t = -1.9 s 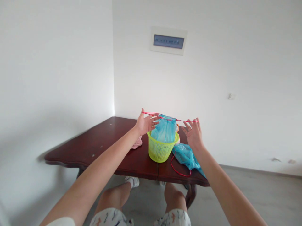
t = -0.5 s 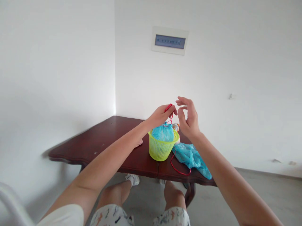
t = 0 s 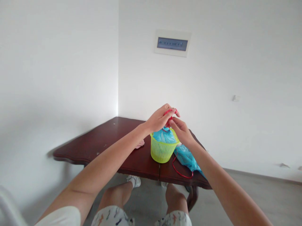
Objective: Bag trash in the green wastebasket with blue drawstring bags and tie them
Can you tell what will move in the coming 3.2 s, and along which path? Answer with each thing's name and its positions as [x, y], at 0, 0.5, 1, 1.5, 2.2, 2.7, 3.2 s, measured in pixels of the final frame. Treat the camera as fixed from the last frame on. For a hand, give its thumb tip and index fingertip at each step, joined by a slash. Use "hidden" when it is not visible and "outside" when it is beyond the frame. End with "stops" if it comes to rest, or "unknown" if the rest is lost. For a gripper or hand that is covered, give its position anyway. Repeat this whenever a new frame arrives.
filled blue drawstring bag: [164, 136] [164, 136] [163, 134] [165, 137] [171, 138] [165, 143] [164, 133]
left hand: [175, 109]/[179, 117] [173, 109]/[180, 124] [164, 106]/[169, 112] [175, 125]/[180, 121] [168, 143]/[164, 149] [164, 139]/[162, 142] [146, 131]/[148, 131]
right hand: [170, 120]/[166, 124] [172, 117]/[175, 121] [170, 134]/[169, 135] [172, 118]/[166, 118] [177, 122]/[177, 128] [163, 137]/[166, 137] [167, 129]/[165, 125]

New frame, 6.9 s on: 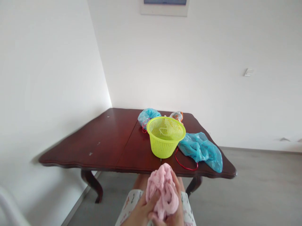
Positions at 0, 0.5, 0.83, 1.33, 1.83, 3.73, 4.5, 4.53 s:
pink cloth: [163, 191] [178, 119] [165, 139] [167, 145] [168, 145] [124, 136] stops
white and orange plastic bag: [176, 117] [176, 117] [176, 117] [176, 117] [176, 117] [176, 117] [183, 109] [184, 108]
left hand: [156, 195]/[161, 183] [156, 151]/[144, 128] [160, 143]/[149, 132] [161, 147]/[149, 133] [161, 145]/[149, 133] [124, 142]/[126, 139] [131, 127]/[130, 127] [132, 123]/[131, 124]
right hand: [149, 208]/[168, 177] [170, 127]/[176, 118] [162, 140]/[163, 136] [160, 143]/[163, 141] [162, 146]/[161, 143] unknown

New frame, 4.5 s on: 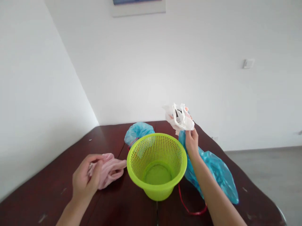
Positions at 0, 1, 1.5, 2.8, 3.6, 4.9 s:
white and orange plastic bag: [180, 119] [157, 121] [150, 131] [149, 137] [150, 128] [157, 135]
right hand: [185, 126]/[183, 124] [167, 118]/[164, 115] [151, 134]/[148, 123] [150, 143]/[138, 122] [144, 141]/[147, 112] [147, 140]/[149, 128]

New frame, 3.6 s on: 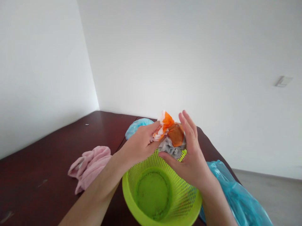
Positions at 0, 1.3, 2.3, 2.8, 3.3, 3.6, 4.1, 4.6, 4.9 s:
white and orange plastic bag: [169, 134] [181, 149] [168, 139] [177, 134] [174, 132] [178, 133] [172, 135] [177, 137] [191, 129]
left hand: [167, 137]/[167, 135] [177, 178]/[187, 133] [162, 143]/[167, 137] [167, 146]/[177, 124] [164, 143]/[169, 111] [164, 152]/[175, 115] [168, 145]/[170, 112] [171, 148]/[173, 123] [164, 143]/[163, 129]
right hand: [161, 152]/[179, 116] [171, 157]/[172, 136] [170, 147]/[172, 131] [177, 138]/[179, 124] [165, 143]/[174, 123] [174, 138]/[181, 124] [172, 145]/[175, 125] [175, 146]/[176, 128] [186, 132]/[196, 122]

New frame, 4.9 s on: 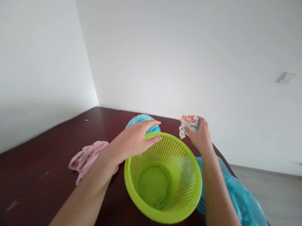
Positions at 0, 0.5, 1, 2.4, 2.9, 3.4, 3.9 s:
empty blue drawstring bag: [236, 196] [236, 196] [232, 214] outside outside hidden hidden
white and orange plastic bag: [189, 125] [186, 140] stops
left hand: [162, 138]/[162, 124] [159, 134]/[159, 127] [142, 168]/[145, 175] outside outside outside outside
right hand: [185, 127]/[195, 118] [196, 122]/[195, 123] outside outside outside outside outside

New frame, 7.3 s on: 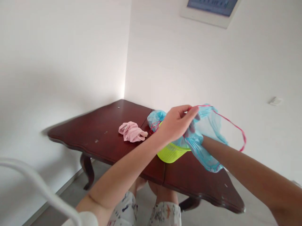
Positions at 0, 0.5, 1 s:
empty blue drawstring bag: [202, 137] [179, 135] [180, 127]
left hand: [199, 108]/[197, 121] [170, 106]/[172, 109] [169, 103]/[168, 106]

